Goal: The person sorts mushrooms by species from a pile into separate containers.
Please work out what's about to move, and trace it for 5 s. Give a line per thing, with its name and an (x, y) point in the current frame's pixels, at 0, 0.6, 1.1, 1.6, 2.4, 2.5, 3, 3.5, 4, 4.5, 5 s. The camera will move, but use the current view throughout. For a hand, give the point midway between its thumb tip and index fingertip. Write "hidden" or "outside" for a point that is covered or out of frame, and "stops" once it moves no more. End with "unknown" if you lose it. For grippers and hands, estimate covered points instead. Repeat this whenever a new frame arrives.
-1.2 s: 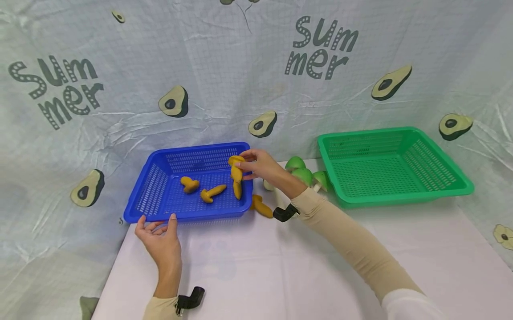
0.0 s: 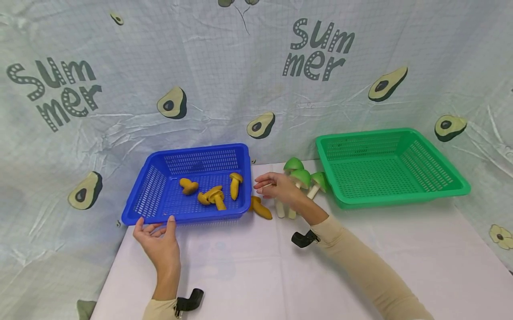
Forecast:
yellow toy mushroom: (260, 208) (260, 208) (258, 212) (257, 217) (261, 221) (263, 219) (264, 207) (262, 192) (247, 182) (237, 173) (229, 198)
right hand: (254, 185) (251, 194) (252, 202) (251, 209) (254, 215) (255, 213) (259, 200) (257, 185) (243, 175) (235, 166) (245, 166)

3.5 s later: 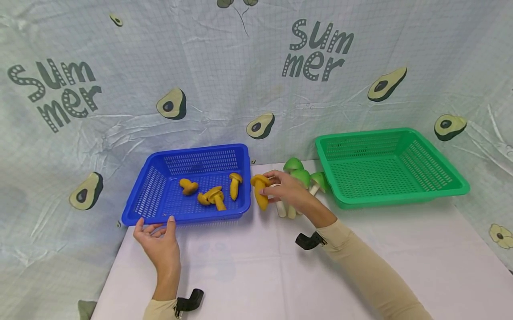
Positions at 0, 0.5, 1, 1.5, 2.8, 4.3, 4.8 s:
yellow toy mushroom: (261, 192) (246, 182) (237, 173) (229, 199) stops
left hand: (153, 217) (153, 217) (153, 217) (153, 217) (171, 199) (251, 187) (275, 200)
right hand: (256, 185) (243, 176) (235, 166) (245, 166) (347, 165) (423, 192) (422, 192)

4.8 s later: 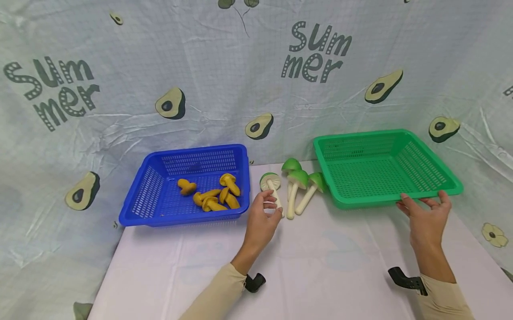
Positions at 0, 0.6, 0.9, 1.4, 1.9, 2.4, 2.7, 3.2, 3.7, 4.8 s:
green-capped toy mushroom with white stem: (273, 191) (273, 191) (273, 191) (274, 192) (276, 191) (280, 186) (284, 181) (294, 173) (301, 171) (313, 167)
left hand: (274, 200) (270, 198) (270, 198) (271, 197) (273, 197) (278, 193) (283, 188) (293, 181) (300, 178) (312, 174)

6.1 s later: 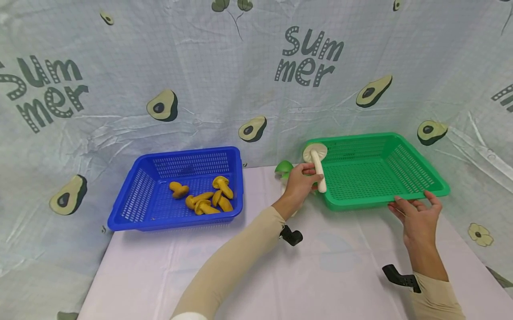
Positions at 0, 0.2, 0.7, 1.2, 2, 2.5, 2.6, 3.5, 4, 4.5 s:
green-capped toy mushroom with white stem: (318, 164) (319, 164) (325, 165) (326, 164) (357, 188) stops
left hand: (317, 170) (319, 169) (323, 172) (322, 172) (305, 173) (285, 176) (283, 178) (282, 194) stops

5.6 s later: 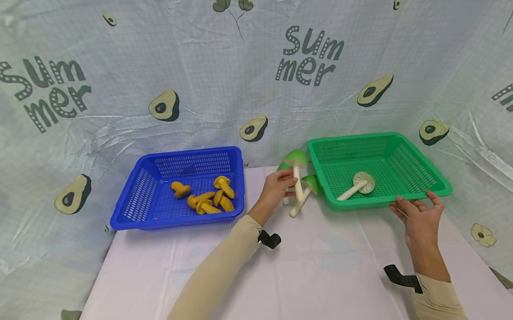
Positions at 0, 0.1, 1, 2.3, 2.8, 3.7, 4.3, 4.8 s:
green-capped toy mushroom with white stem: (297, 172) (297, 170) (310, 162) (319, 163) (343, 172) stops
left hand: (293, 175) (295, 173) (306, 164) (315, 165) (303, 167) (279, 177) (281, 186) (282, 187)

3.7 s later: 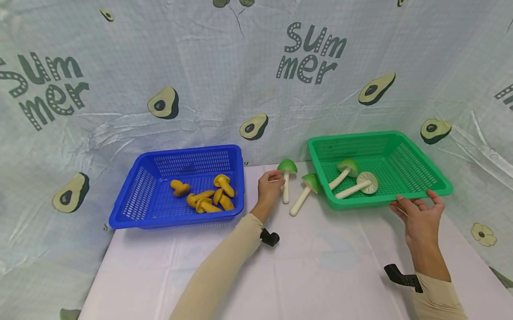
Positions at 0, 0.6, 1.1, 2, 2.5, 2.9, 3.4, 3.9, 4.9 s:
green-capped toy mushroom with white stem: (286, 179) (287, 179) (285, 180) (286, 174) (291, 167) (300, 161) (309, 155) (318, 153) (334, 175)
left hand: (279, 176) (281, 185) (282, 187) (284, 181) (289, 175) (297, 169) (305, 163) (314, 161) (299, 170)

